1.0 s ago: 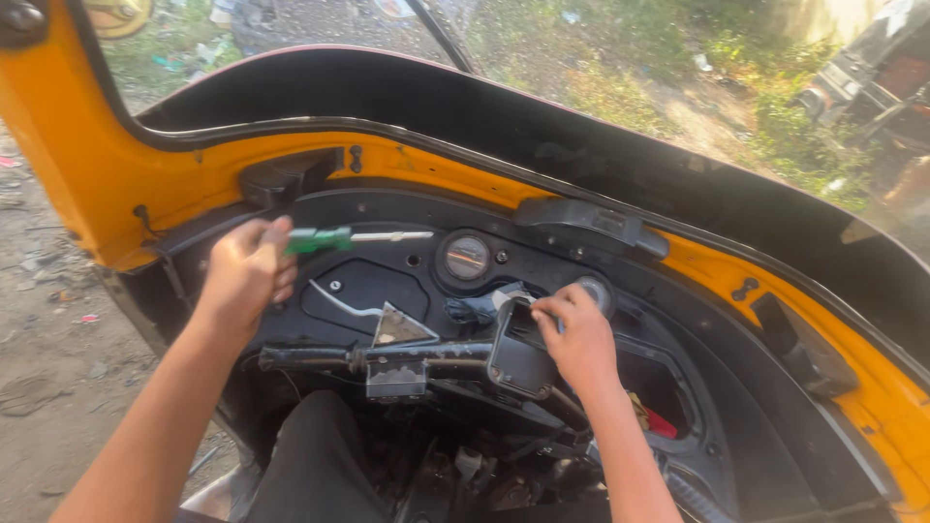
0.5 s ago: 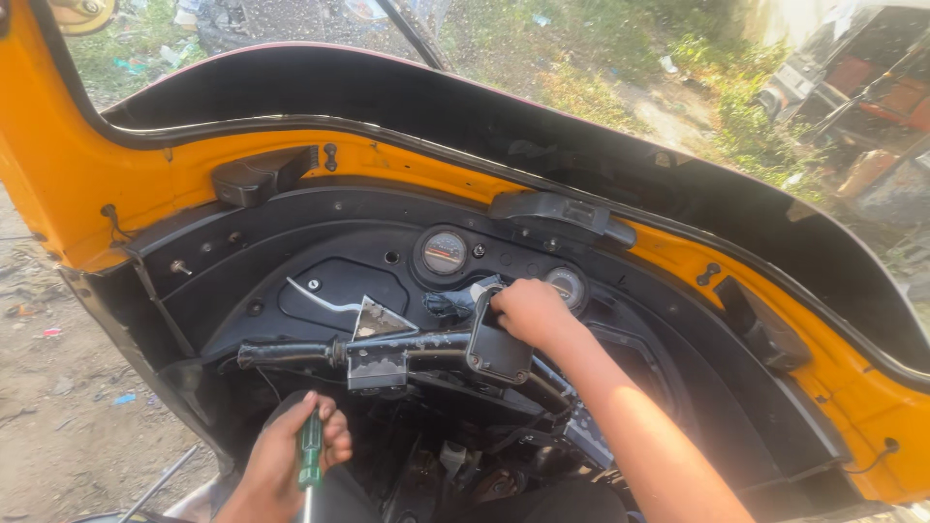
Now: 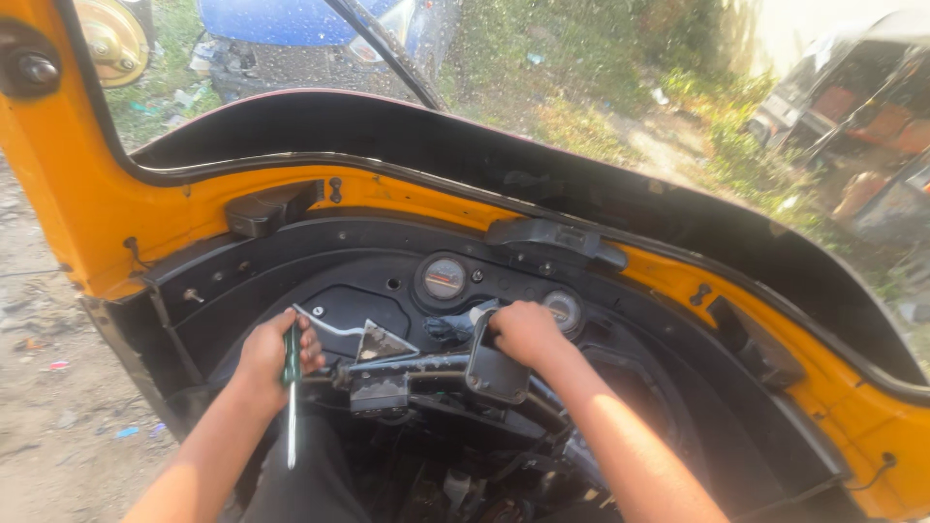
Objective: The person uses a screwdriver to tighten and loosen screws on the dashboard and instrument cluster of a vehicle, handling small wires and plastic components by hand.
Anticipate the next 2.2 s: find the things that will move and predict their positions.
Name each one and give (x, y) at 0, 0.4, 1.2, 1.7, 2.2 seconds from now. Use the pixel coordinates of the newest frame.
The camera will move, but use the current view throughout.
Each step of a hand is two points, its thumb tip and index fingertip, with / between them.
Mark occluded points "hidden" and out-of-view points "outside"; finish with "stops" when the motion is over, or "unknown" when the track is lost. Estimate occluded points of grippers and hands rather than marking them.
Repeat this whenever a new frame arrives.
green-handled screwdriver: (292, 389) (291, 378) (294, 389) (295, 390) (346, 281)
left hand: (292, 310)/(302, 325) (290, 302)/(293, 313) (300, 305)/(306, 319) (300, 307)/(306, 322) (305, 238)/(309, 216)

